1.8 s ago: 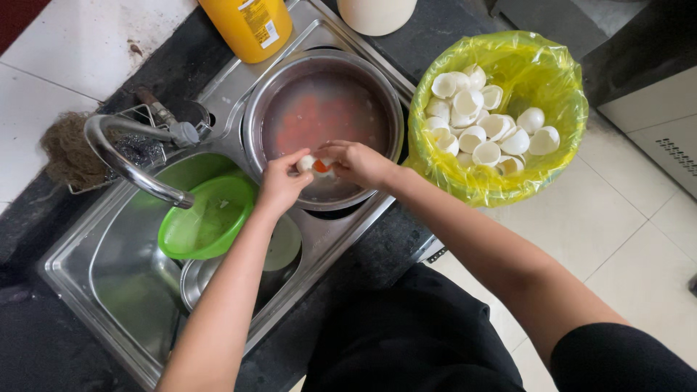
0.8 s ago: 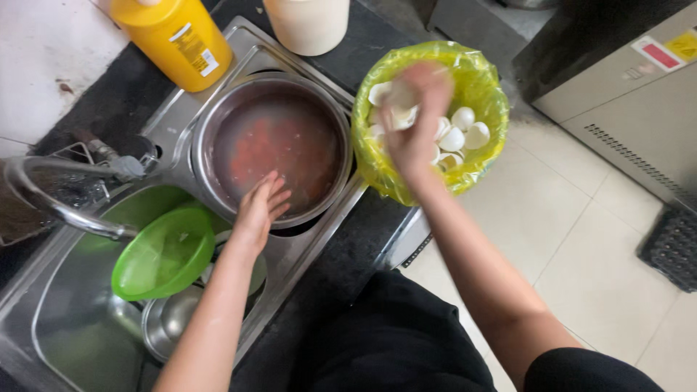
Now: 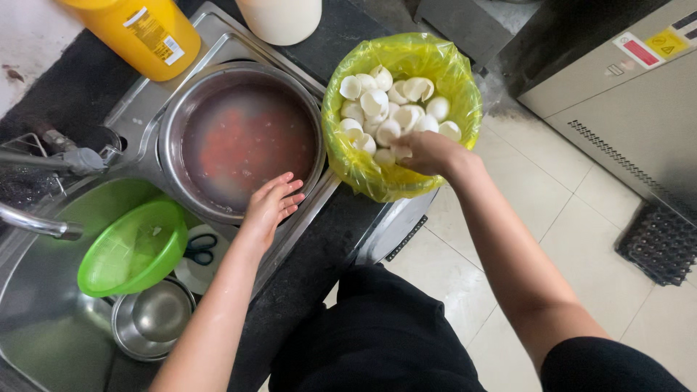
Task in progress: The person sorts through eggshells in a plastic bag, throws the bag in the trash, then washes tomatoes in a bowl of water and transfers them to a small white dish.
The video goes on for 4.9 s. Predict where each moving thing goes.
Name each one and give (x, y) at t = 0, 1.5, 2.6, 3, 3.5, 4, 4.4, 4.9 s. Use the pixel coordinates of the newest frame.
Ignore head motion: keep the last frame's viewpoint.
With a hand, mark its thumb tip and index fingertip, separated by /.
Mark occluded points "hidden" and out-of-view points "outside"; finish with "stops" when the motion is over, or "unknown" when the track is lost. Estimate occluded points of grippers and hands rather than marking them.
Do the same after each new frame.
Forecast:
white egg: hidden hidden hidden hidden hidden hidden (387, 112) (359, 165)
left hand: (284, 185)/(290, 175) (282, 201)/(286, 194) (293, 197)/(299, 189) (292, 200)/(298, 193) (295, 202)/(299, 195) (294, 205)/(298, 199) (289, 207)/(294, 199) (286, 203)/(291, 199)
right hand: (400, 165)/(390, 144) (418, 146)/(413, 141) (396, 143)/(410, 109) (418, 115)/(427, 127) (404, 118)/(408, 119) (380, 121)/(392, 93) (381, 128)/(393, 90) (352, 181)/(364, 145)

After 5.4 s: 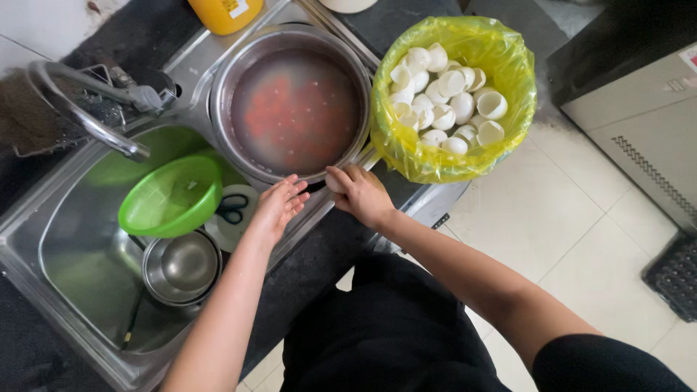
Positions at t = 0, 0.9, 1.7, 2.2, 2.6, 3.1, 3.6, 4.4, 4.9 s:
white egg: (337, 182) (285, 144) (274, 128) (275, 123) (278, 120) (314, 109) hidden hidden hidden
white egg: hidden hidden hidden hidden hidden hidden hidden (375, 127) (322, 161)
left hand: (290, 185)/(295, 178) (284, 146)/(288, 125) (276, 135)/(274, 115) (269, 134)/(277, 108) (272, 119)/(275, 108) (256, 101)/(284, 99) (322, 129)/(332, 126) (307, 147)/(313, 142) (289, 165)/(290, 150)
right hand: (336, 198)/(327, 166) (288, 133)/(285, 149) (280, 135)/(280, 112) (306, 129)/(292, 112) (311, 134)/(309, 123) (300, 129)/(304, 90) (450, 110)/(456, 99) (369, 141)/(379, 106) (317, 164)/(322, 146)

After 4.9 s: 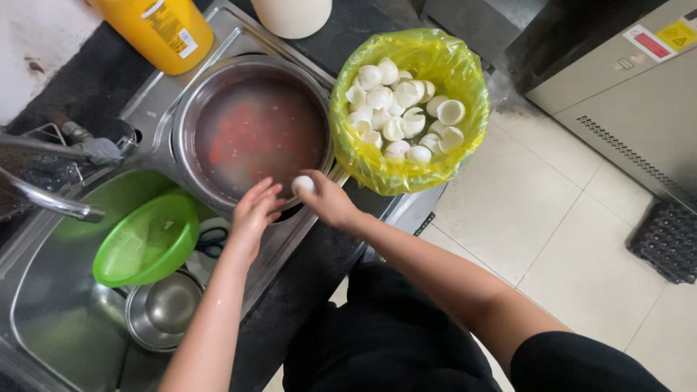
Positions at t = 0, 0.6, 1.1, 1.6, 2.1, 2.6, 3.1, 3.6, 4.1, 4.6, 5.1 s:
white egg: (303, 186) (271, 175) (263, 174) (252, 171) (247, 175) (256, 165) (251, 161) (250, 159) (255, 153) (384, 131) hidden
left hand: (270, 195)/(270, 179) (261, 170)/(269, 160) (266, 185)/(266, 163) (255, 180)/(257, 165) (252, 181)/(251, 165) (259, 173)/(255, 153) (249, 174)/(251, 148) (244, 173)/(245, 143) (235, 157)/(249, 151) (338, 150)/(325, 146) (350, 156)/(342, 145)
right hand: (298, 190)/(300, 171) (276, 160)/(274, 165) (266, 168)/(275, 162) (251, 179)/(256, 162) (249, 187)/(257, 165) (262, 175)/(262, 153) (278, 168)/(258, 143) (286, 162)/(274, 136) (257, 169)/(253, 133) (369, 150)/(367, 108) (421, 117)/(424, 83)

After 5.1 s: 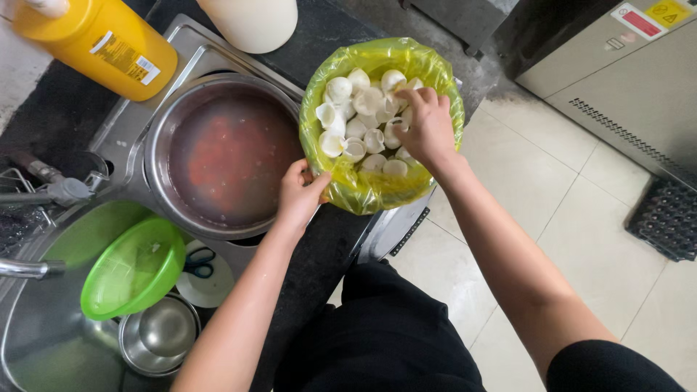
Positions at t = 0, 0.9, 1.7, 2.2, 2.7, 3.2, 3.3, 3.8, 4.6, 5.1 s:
yellow plastic bag of eggshells: (381, 124) (381, 124) (377, 126) (389, 136) (396, 141) (382, 149) (383, 150) (377, 149) (390, 152) (390, 121)
left hand: (328, 174)/(321, 163) (317, 201)/(316, 174) (313, 203)/(314, 179) (315, 200)/(317, 176) (334, 167)/(333, 170) (318, 162)/(315, 158) (305, 158)/(306, 156) (310, 185)/(310, 191) (361, 144)/(366, 145) (310, 130)/(322, 123)
right hand: (397, 129)/(396, 95) (406, 100)/(418, 77) (368, 172)/(371, 143) (400, 141)/(384, 130) (352, 153)/(351, 111) (410, 126)/(405, 115) (433, 107)/(435, 101) (457, 105)/(472, 94) (449, 104)/(456, 105) (473, 61)/(482, 68)

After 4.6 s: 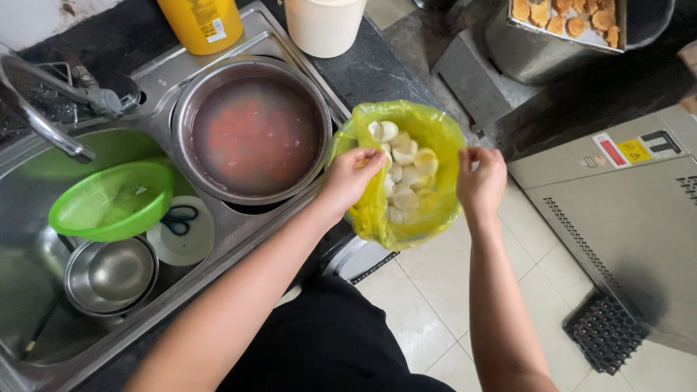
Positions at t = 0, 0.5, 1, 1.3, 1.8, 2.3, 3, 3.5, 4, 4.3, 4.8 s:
yellow plastic bag of eggshells: (403, 174) (410, 148) (412, 151) (414, 154) (406, 153) (424, 149) outside outside outside outside outside
left hand: (384, 157)/(386, 160) (344, 130)/(354, 128) (375, 182)/(375, 191) (403, 161)/(404, 161) (385, 161)/(384, 162) (343, 96)/(351, 83) outside outside outside outside outside
right hand: (463, 151)/(467, 154) (491, 123)/(496, 132) (484, 160)/(483, 160) (508, 131)/(504, 136) (458, 136)/(458, 148) (634, 65)/(623, 69) (160, 360)/(166, 365) outside outside outside outside

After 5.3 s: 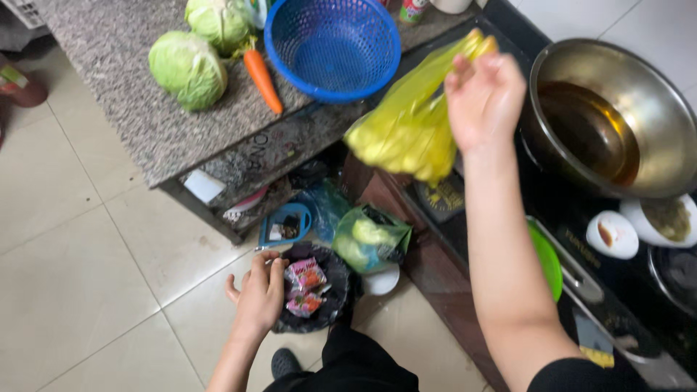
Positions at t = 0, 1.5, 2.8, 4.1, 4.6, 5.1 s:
left hand: (280, 262)/(278, 255) outside outside outside outside outside
right hand: (489, 59)/(489, 52) outside outside outside outside unknown

